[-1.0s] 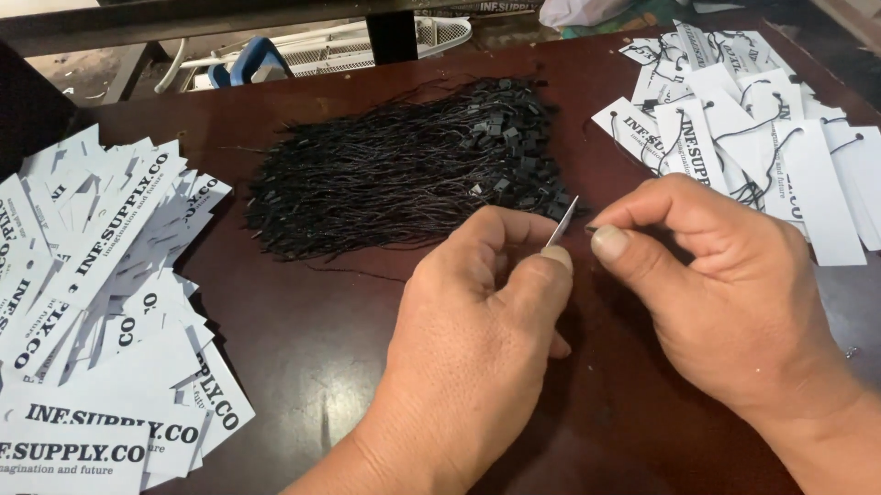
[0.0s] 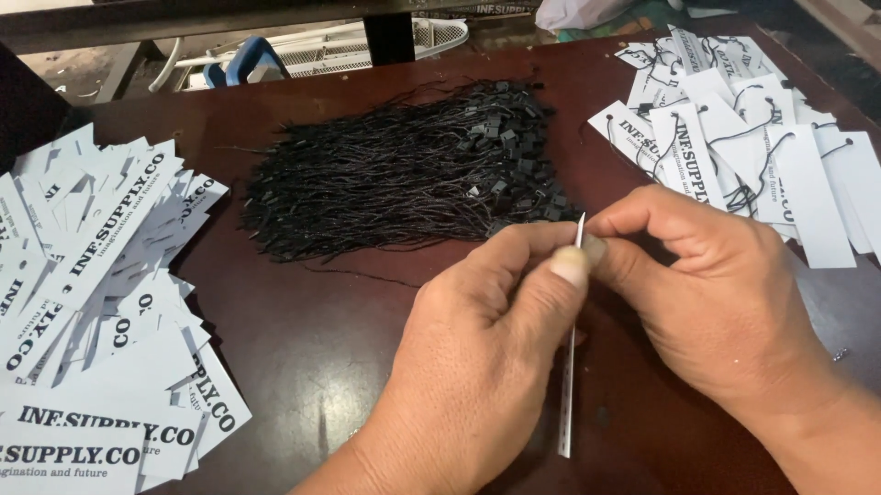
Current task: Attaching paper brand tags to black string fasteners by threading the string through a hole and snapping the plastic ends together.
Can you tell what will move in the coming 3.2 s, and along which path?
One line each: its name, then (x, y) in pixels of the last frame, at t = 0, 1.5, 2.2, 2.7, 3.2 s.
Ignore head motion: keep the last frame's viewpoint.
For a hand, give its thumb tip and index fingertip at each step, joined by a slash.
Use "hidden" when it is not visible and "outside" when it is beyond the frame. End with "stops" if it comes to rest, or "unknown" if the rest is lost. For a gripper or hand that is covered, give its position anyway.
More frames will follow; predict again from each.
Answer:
white paper brand tag: (570, 337) (615, 282) (663, 213) (708, 160) (718, 141)
black string fastener: hidden (536, 229) (652, 159) (679, 121) (693, 110)
left hand: (576, 261)/(599, 252) (451, 199)/(451, 217) (516, 241)/(509, 270) (584, 302)/(580, 313) (566, 302)/(569, 311)
right hand: (583, 244)/(589, 243) (608, 227)/(604, 242) (661, 189)/(700, 169) (696, 176)/(728, 117) (714, 174)/(756, 122)

